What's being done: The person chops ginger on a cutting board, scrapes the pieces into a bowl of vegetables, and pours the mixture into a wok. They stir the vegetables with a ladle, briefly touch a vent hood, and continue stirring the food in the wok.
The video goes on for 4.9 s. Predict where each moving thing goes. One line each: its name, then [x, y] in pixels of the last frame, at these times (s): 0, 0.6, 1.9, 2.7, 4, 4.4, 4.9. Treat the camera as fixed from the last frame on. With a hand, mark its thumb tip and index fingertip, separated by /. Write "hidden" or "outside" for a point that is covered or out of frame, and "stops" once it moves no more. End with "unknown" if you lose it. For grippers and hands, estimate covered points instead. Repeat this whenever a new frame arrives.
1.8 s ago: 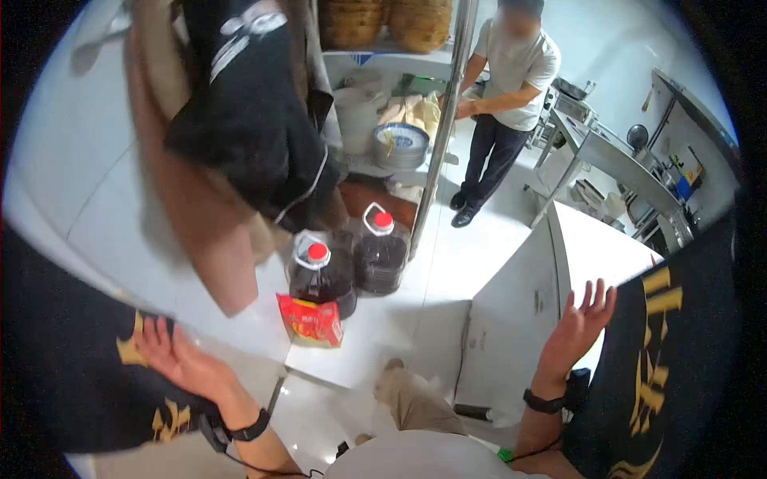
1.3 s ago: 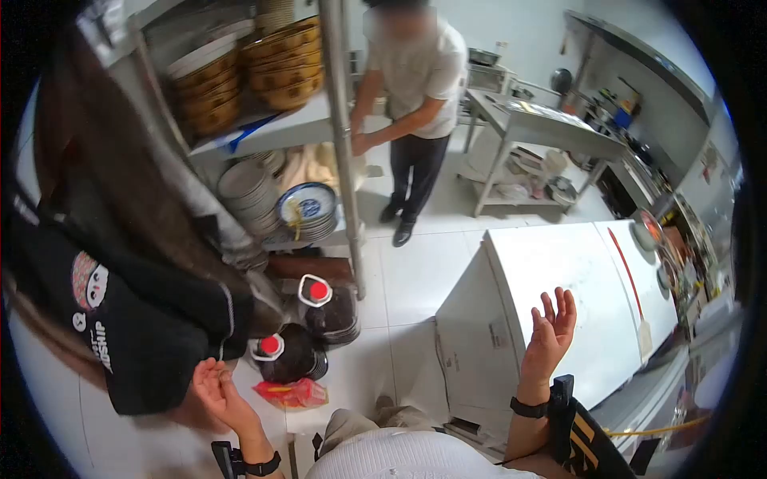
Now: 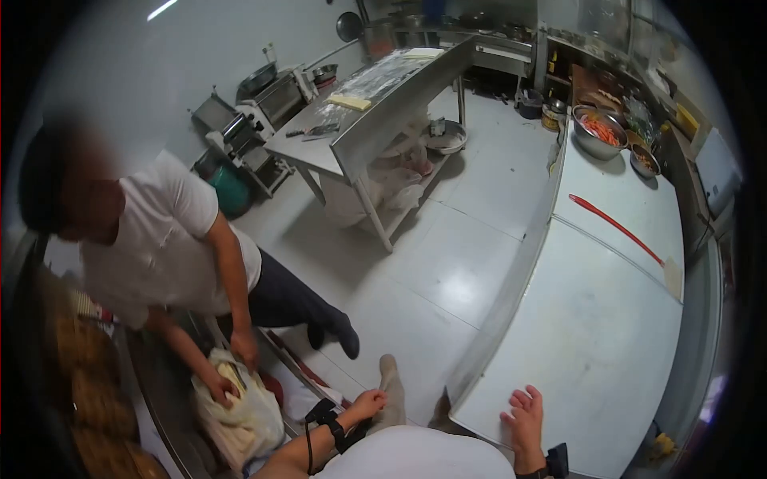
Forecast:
long metal ladle: hidden hidden hidden [486, 1] outside outside outside
left hand: [384, 396]/[386, 392] [368, 311]/[371, 311] [507, 103]/[508, 105] [514, 62]/[514, 64] [466, 19]/[466, 20] stops
right hand: [512, 411]/[524, 386] [482, 365]/[495, 360] [536, 79]/[537, 78] [526, 36]/[525, 36] [478, 13]/[478, 15] [476, 10]/[477, 11] [490, 9]/[492, 11]

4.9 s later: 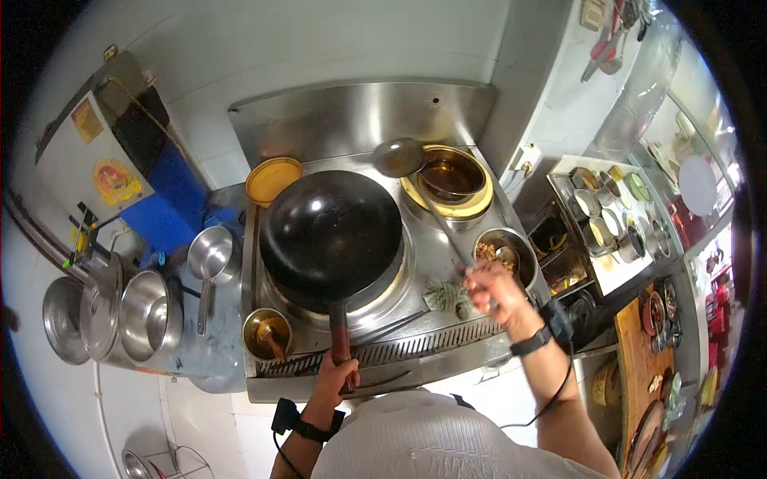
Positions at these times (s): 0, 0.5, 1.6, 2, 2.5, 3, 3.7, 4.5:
long metal ladle: [431, 210] [485, 194] [479, 186] [387, 252] [364, 228] [434, 193] [471, 196] [438, 206]
right hand: [468, 273]/[468, 269] [495, 226]/[497, 230] [517, 219]/[518, 223] [471, 282]/[460, 281] [453, 301]/[446, 272] [497, 239]/[483, 242] [497, 212]/[497, 216] [509, 251]/[501, 254]

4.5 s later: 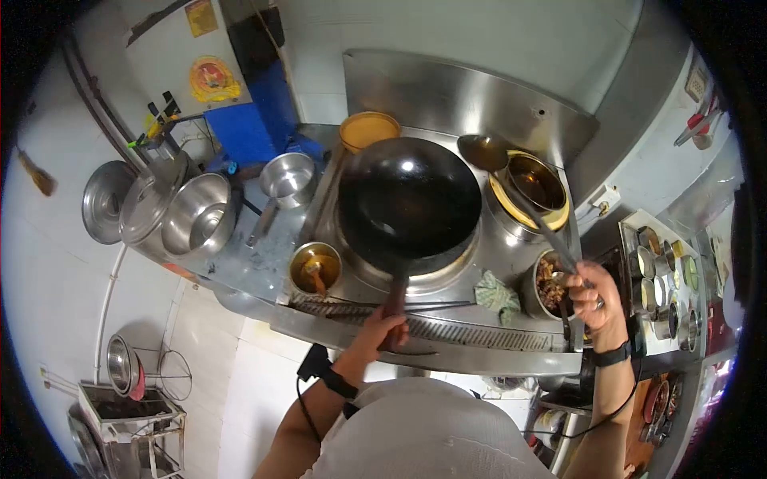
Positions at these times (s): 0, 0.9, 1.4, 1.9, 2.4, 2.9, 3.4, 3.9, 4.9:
long metal ladle: [525, 204] [422, 246] [426, 257] stops
left hand: [402, 318]/[401, 315] [282, 366]/[284, 360] [244, 416]/[244, 412] [219, 391]/[221, 388] [218, 392]/[218, 385] [217, 402]/[219, 398] [218, 401]/[222, 398] [220, 400]/[223, 393] [227, 361]/[231, 361]
right hand: [579, 264]/[571, 265] [427, 342]/[427, 331] [372, 360]/[367, 359] [374, 349]/[374, 349] [373, 352]/[371, 349] [342, 340]/[341, 346] [377, 343]/[374, 342] [379, 345]/[377, 345] [371, 352]/[369, 356]

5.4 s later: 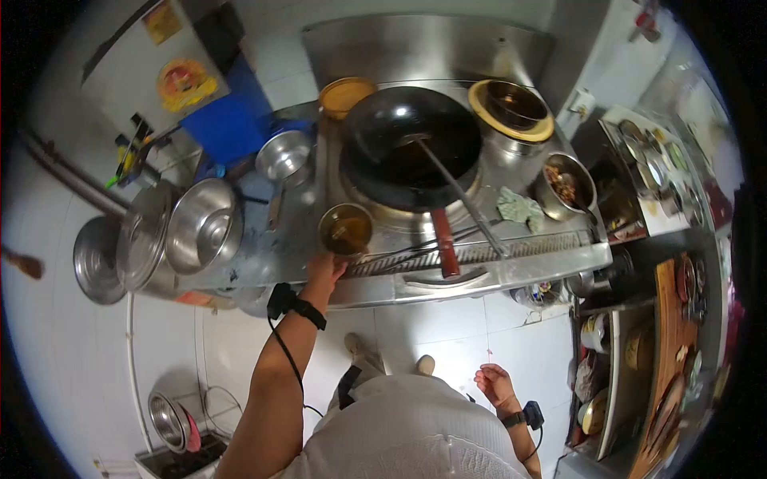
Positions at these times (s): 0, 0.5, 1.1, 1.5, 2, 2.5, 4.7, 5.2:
small steel oil pot with brush: [346, 231] [340, 235] [424, 310] [586, 320] [669, 297] [678, 268] [679, 166] [677, 169]
left hand: [331, 252]/[333, 254] [321, 255]/[320, 253] [392, 326]/[392, 323] [589, 333]/[590, 328] [674, 295]/[673, 295] [685, 262]/[684, 262] [700, 175]/[702, 179] [659, 319]/[656, 321]
right hand: [485, 371]/[483, 368] [514, 401]/[514, 397] [522, 389]/[521, 385] [603, 387]/[604, 383] [622, 407]/[624, 405] [658, 367]/[658, 365] [671, 350]/[669, 350] unknown

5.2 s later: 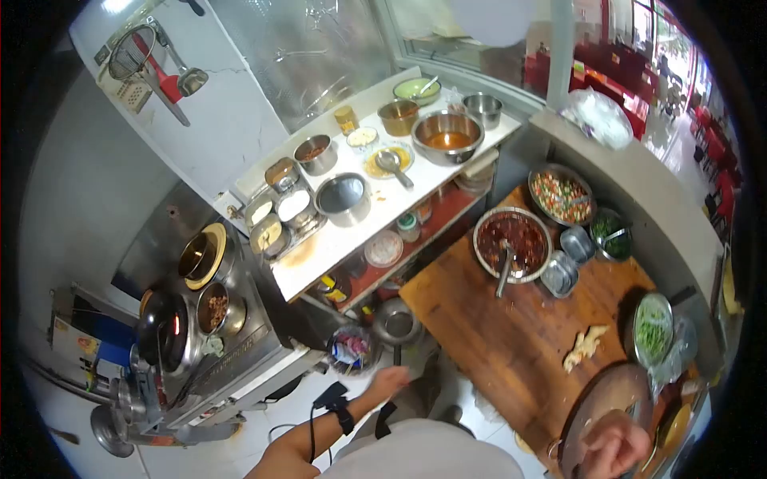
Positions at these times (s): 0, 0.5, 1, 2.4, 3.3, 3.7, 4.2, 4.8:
cleaver with wooden handle: [624, 436] [624, 436] [624, 436] [624, 436] [626, 434] [625, 434] [623, 434] [618, 457]
knobby ginger root: [584, 347] [584, 347] [584, 347] [584, 347] [584, 347] [585, 346] [606, 373] [606, 439]
left hand: [404, 374]/[408, 376] [338, 417]/[341, 416] [311, 396]/[311, 397] [359, 407]/[361, 407] [522, 376]/[523, 373] [580, 334]/[583, 332] [600, 379]/[597, 376] [602, 464]/[609, 459]

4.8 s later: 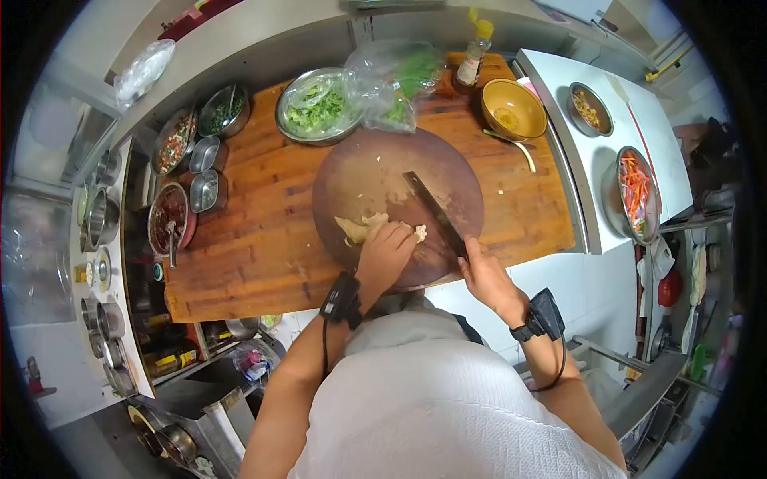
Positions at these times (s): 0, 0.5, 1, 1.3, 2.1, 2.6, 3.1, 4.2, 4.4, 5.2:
cleaver with wooden handle: [436, 214] [411, 209] [408, 207] [412, 211] [409, 215] [407, 210] [408, 215] [413, 205] [415, 205] [405, 203]
knobby ginger root: [374, 228] [366, 243] [365, 241] [364, 240] [365, 240] [363, 240] [363, 240] [270, 255] stops
left hand: [409, 246]/[408, 235] [414, 235]/[415, 223] [415, 235]/[414, 223] [415, 235]/[414, 222] [415, 235]/[414, 223] [413, 234]/[412, 223] [413, 237]/[412, 227] [411, 235]/[416, 227] stops
right hand: [466, 261]/[468, 243] [446, 255]/[446, 235] [447, 247]/[446, 241] [454, 252]/[452, 246] [457, 256]/[455, 251] [449, 251]/[447, 245] [453, 256]/[452, 250] [462, 236]/[461, 231] [463, 237]/[462, 232] [449, 239]/[449, 232]

